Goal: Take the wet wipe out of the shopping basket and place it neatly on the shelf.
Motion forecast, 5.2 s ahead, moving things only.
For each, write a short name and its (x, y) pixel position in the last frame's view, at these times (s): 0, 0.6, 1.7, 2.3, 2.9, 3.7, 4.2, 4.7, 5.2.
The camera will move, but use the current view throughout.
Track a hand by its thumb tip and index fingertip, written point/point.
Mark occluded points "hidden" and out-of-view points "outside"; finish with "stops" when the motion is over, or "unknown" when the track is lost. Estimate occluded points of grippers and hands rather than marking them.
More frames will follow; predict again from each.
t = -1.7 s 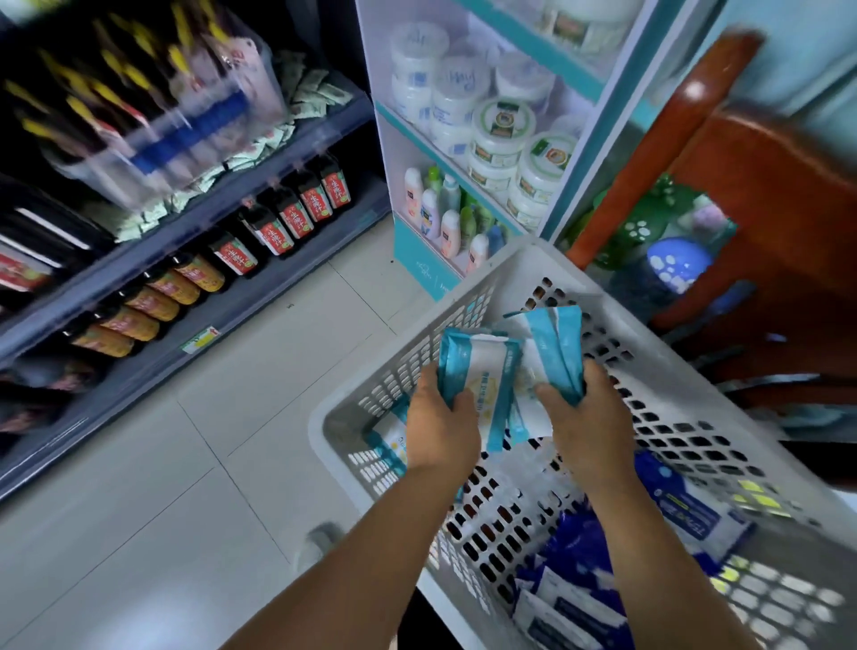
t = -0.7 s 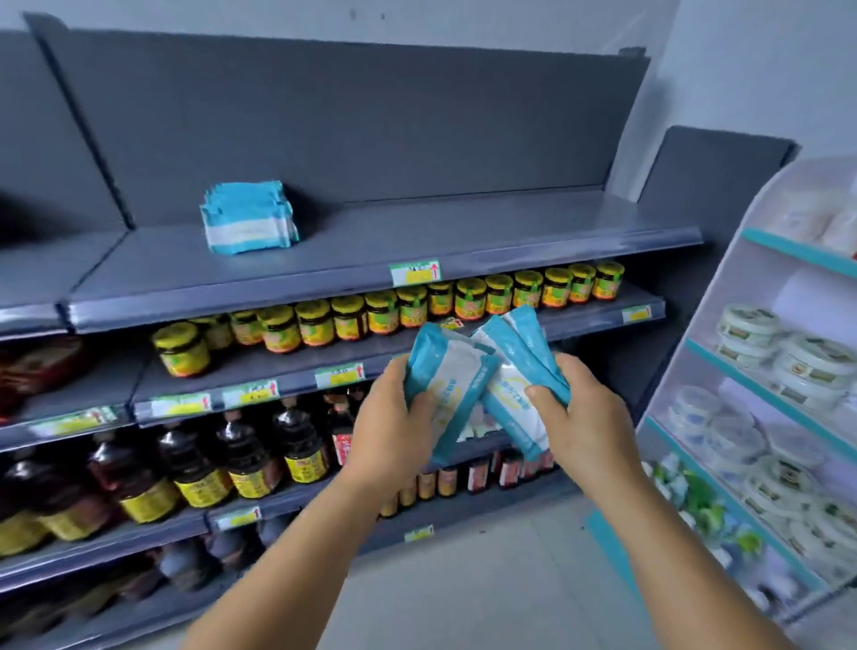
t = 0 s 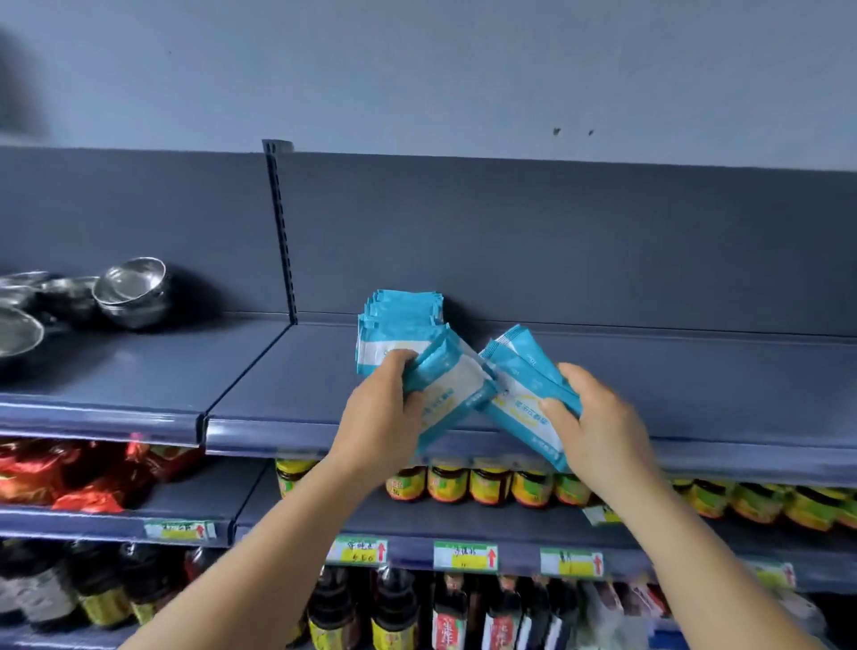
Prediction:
teal wet wipe packs: (446, 383) (410, 350) hidden hidden hidden hidden hidden hidden hidden
teal wet wipe packs: (529, 393) (451, 366) (396, 367) (405, 372) (399, 379) stops
left hand: (411, 384)/(418, 350) (397, 337)/(409, 316) (399, 379)/(375, 309) (399, 393)/(386, 324) (413, 392)/(384, 328) outside unknown
right hand: (547, 393)/(549, 366) (469, 352)/(456, 336) (390, 372)/(426, 313) (400, 394)/(426, 332) (414, 395)/(442, 357) outside unknown

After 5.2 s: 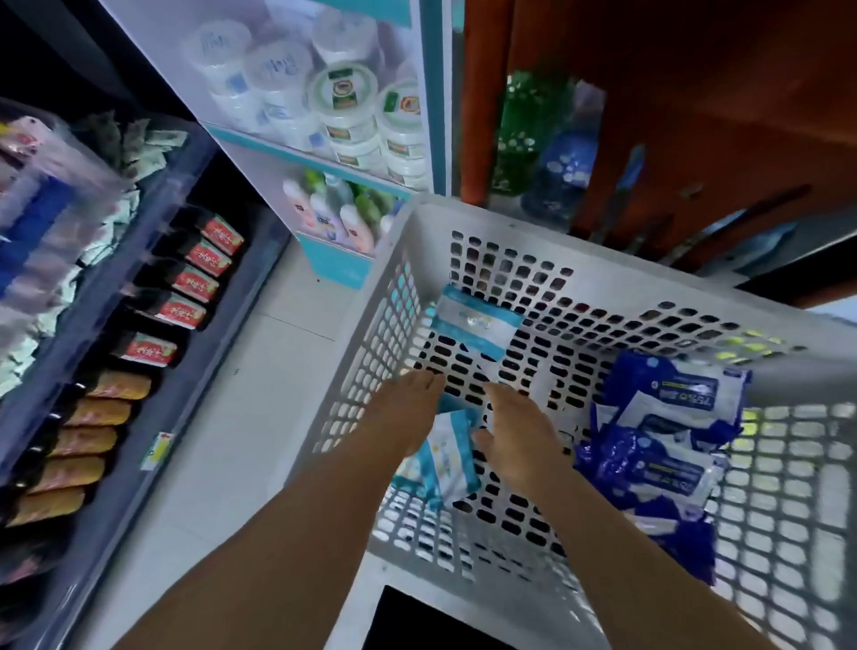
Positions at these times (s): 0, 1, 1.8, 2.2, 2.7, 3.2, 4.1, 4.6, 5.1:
teal wet wipe packs: (443, 456) (452, 342) (456, 354) (432, 359) hidden hidden hidden hidden hidden
teal wet wipe packs: (475, 322) (507, 344) (513, 349) (550, 327) (18, 293) hidden hidden hidden hidden
left hand: (409, 418)/(441, 365) (429, 364)/(421, 336) (432, 381)/(420, 350) (390, 382)/(379, 350) unknown
right hand: (473, 423)/(485, 376) (542, 341)/(544, 342) (518, 347)/(523, 342) (572, 331)/(595, 313) unknown

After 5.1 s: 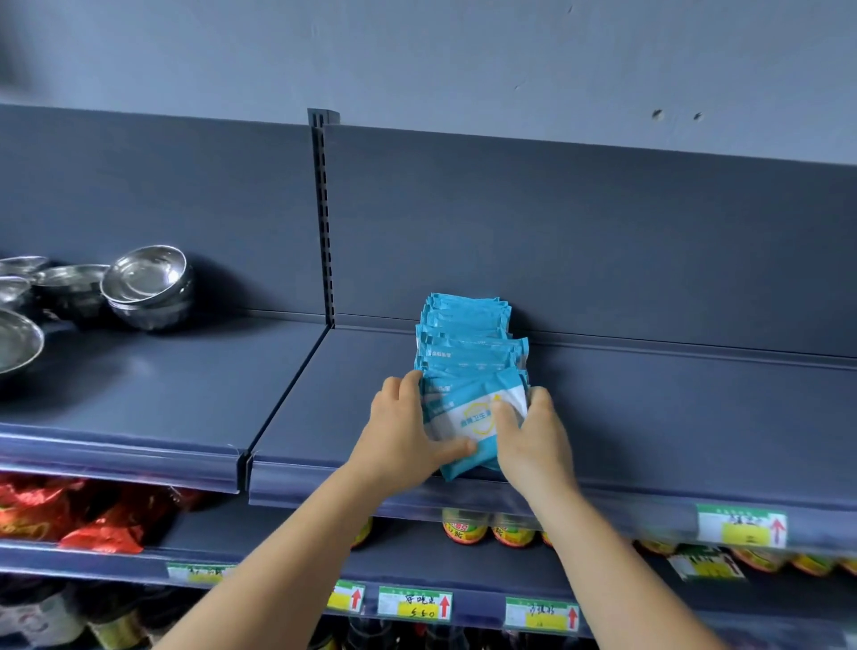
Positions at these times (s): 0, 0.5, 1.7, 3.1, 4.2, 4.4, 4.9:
teal wet wipe packs: (475, 418) (473, 428) (484, 422) (485, 442) (459, 418) stops
left hand: (478, 435)/(431, 366) (450, 438)/(430, 380) (474, 432)/(427, 334) (475, 411)/(451, 375) (596, 631)/(594, 545) outside unknown
right hand: (503, 398)/(511, 401) (487, 447)/(516, 413) (524, 319)/(483, 351) (488, 431)/(519, 388) (645, 594)/(678, 523) outside unknown

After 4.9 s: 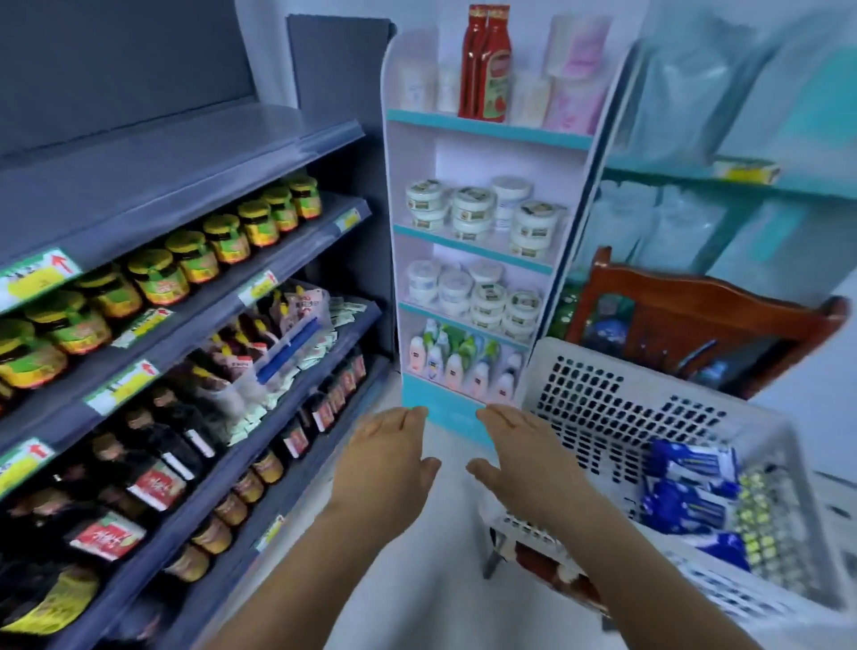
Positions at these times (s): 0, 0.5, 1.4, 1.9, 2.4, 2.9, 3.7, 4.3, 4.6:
teal wet wipe packs: hidden (550, 498) (550, 498) (539, 506) (573, 456) (589, 364) (222, 362) outside outside
left hand: (442, 441)/(426, 384) (566, 440)/(562, 411) (556, 465)/(552, 426) (543, 474)/(538, 437) (569, 461)/(553, 420) (590, 386)/(569, 366) (98, 435)/(98, 423) outside outside
right hand: (464, 448)/(474, 395) (587, 449)/(596, 413) (580, 482)/(571, 457) (541, 509)/(536, 486) (587, 466)/(590, 466) (605, 379)/(598, 371) (298, 339)/(294, 336) outside outside

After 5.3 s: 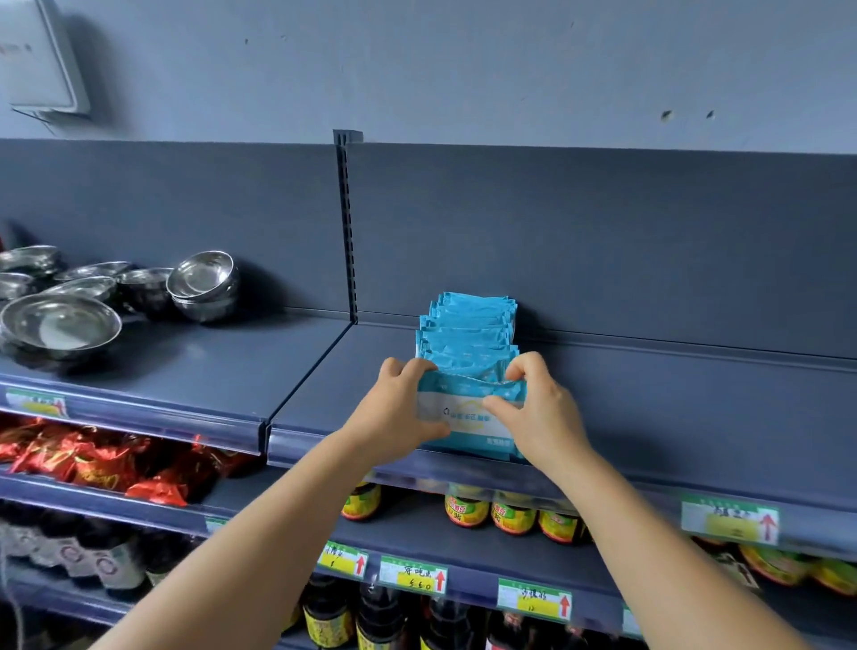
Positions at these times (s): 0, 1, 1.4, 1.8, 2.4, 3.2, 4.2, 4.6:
left hand: (451, 423)/(437, 361) (460, 418)/(459, 359) (456, 423)/(434, 365) (449, 320)/(419, 321) (454, 310)/(425, 309) (466, 367)/(443, 332) outside unknown
right hand: (487, 393)/(509, 377) (470, 432)/(490, 370) (469, 427)/(496, 361) (505, 326)/(541, 330) (493, 317)/(518, 322) (481, 359)/(507, 322) outside unknown

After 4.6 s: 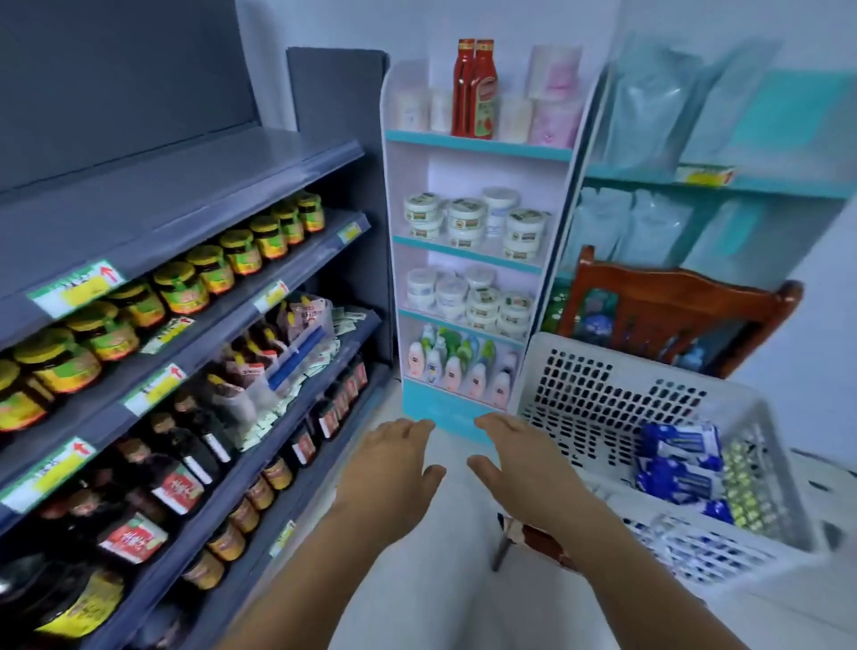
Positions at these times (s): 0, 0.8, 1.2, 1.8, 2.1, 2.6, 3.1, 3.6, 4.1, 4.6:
dark blue alcohol wipe packs: hidden hidden (665, 504) (665, 504) (673, 502) (632, 501) (626, 497) (608, 429) (524, 336) (307, 270)
dark blue alcohol wipe pack: hidden hidden hidden hidden hidden (677, 480) (675, 484) (660, 418) (578, 313) (367, 242)
left hand: (449, 449)/(438, 401) (700, 451)/(689, 422) (690, 454)/(690, 436) (672, 468)/(676, 446) (679, 477)/(674, 464) (619, 467)/(615, 465) (622, 470)/(618, 466) (609, 412)/(605, 413) (524, 330)/(520, 317) (291, 268)/(295, 257)
right hand: (467, 448)/(471, 407) (718, 463)/(714, 445) (724, 479)/(720, 464) (705, 494)/(702, 455) (702, 486)/(700, 454) (691, 488)/(682, 462) (684, 481)/(680, 472) (669, 415)/(674, 416) (589, 312)/(588, 311) (376, 231)/(382, 239)

